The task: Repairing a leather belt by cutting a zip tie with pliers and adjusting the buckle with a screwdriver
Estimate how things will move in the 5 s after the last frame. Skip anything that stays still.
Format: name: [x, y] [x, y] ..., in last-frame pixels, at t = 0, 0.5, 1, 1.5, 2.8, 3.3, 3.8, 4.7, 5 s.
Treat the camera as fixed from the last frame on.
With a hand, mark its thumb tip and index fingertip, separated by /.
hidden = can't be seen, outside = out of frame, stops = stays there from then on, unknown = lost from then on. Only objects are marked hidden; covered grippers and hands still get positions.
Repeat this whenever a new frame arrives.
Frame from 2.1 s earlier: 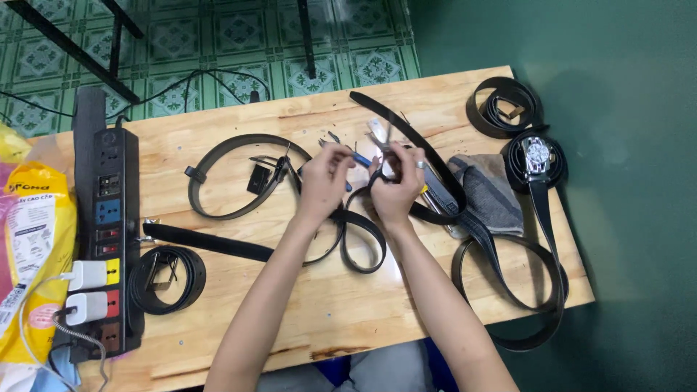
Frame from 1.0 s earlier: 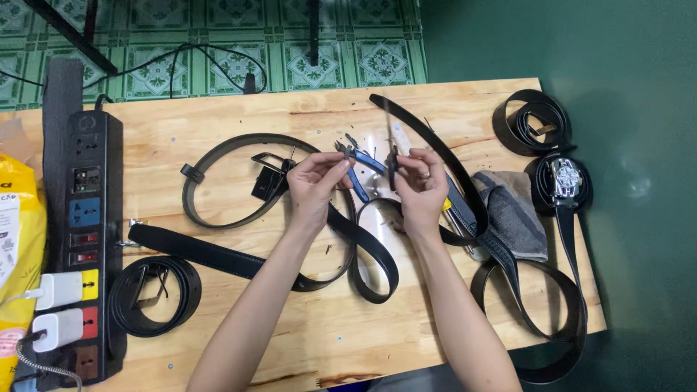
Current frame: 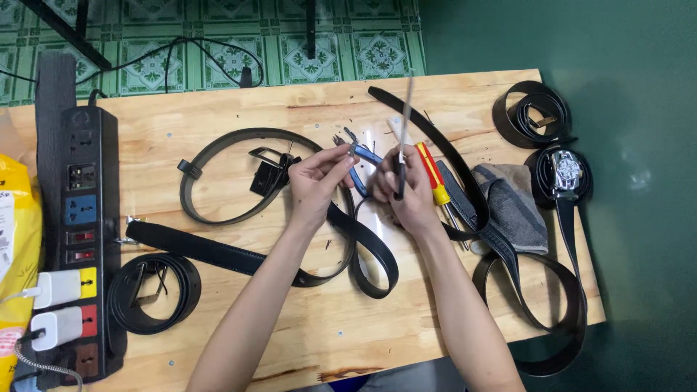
black-handled scissors: [402, 152] [367, 170] [364, 172] [367, 172] [364, 173] [380, 176] [391, 169] [370, 177] [361, 179]
small dark leather piece: [351, 151] [355, 158] [354, 163] [359, 165] [353, 163] [346, 154] [348, 150] [345, 157] [347, 162]
left hand: [354, 162]/[348, 146] [353, 163]/[351, 152] [354, 163]/[352, 152] [360, 170]/[358, 156] [354, 164]/[355, 160] [345, 156]/[348, 156] [349, 156]/[352, 148] [342, 160]/[340, 153] [347, 164]/[344, 153]
right hand: [386, 174]/[392, 149] [346, 198]/[370, 186] [348, 202]/[366, 180] [349, 202]/[372, 186] [346, 201]/[371, 189] [358, 193]/[378, 185] [366, 192]/[379, 182] [354, 211]/[370, 196] [346, 213]/[368, 194]

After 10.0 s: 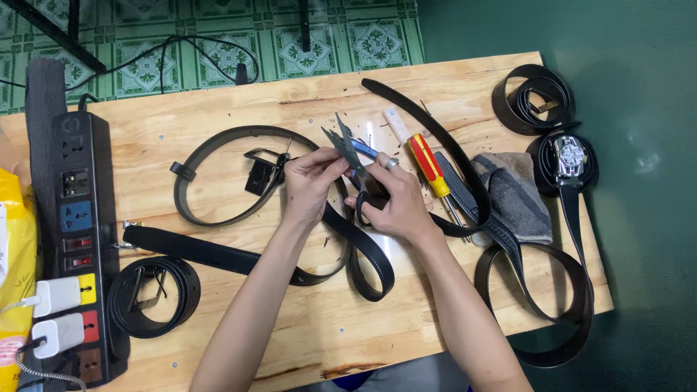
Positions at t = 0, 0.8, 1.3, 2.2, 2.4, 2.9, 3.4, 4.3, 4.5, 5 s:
black-handled scissors: [356, 167] [357, 166] [357, 166] [358, 166] [358, 166] [357, 168] [358, 166] [357, 164] [359, 163] [397, 154]
right hand: [344, 201]/[362, 185] [344, 205]/[364, 186] [343, 202]/[366, 185] [345, 201]/[362, 183] [344, 202]/[363, 184] [344, 204]/[358, 182] [344, 203]/[363, 183] [344, 198]/[362, 181] [347, 196]/[358, 178] [376, 172]/[378, 167]

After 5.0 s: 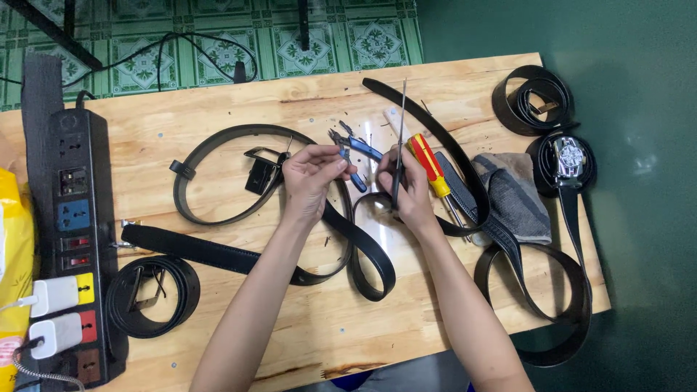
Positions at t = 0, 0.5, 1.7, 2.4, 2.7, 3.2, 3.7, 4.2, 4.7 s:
black-handled scissors: [399, 155] [392, 158] [386, 157] [384, 160] [370, 164] [356, 170] stops
right hand: [378, 172]/[379, 168] [370, 178]/[374, 174] [362, 181]/[369, 176] [359, 187]/[367, 179] [350, 199]/[362, 180] [342, 206]/[356, 186] [346, 205]/[363, 188] [349, 208]/[370, 193] [358, 212]/[363, 190]

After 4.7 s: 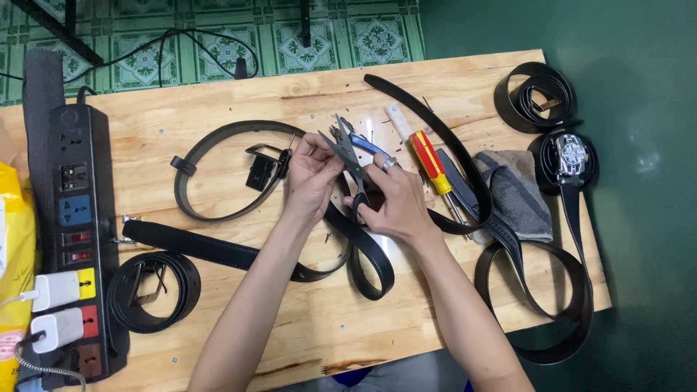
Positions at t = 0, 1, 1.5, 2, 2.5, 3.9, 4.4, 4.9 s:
left hand: [343, 153]/[327, 147] [349, 159]/[344, 148] [349, 157]/[345, 148] [350, 156]/[345, 148] [347, 155]/[343, 146] [345, 155]/[335, 138] [351, 155]/[339, 138] [352, 155]/[342, 138]
right hand: [358, 208]/[363, 186] [345, 202]/[367, 185] [343, 199]/[366, 185] [346, 199]/[365, 184] [349, 198]/[365, 184] [342, 201]/[369, 186] stops

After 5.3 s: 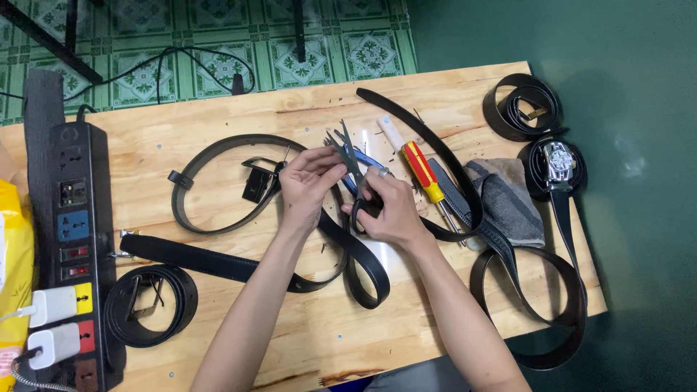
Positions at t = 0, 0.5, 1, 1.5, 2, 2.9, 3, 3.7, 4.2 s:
left hand: [345, 167]/[332, 146] [338, 165]/[326, 142] [342, 165]/[331, 145] [345, 164]/[334, 145] [345, 166]/[339, 154] stops

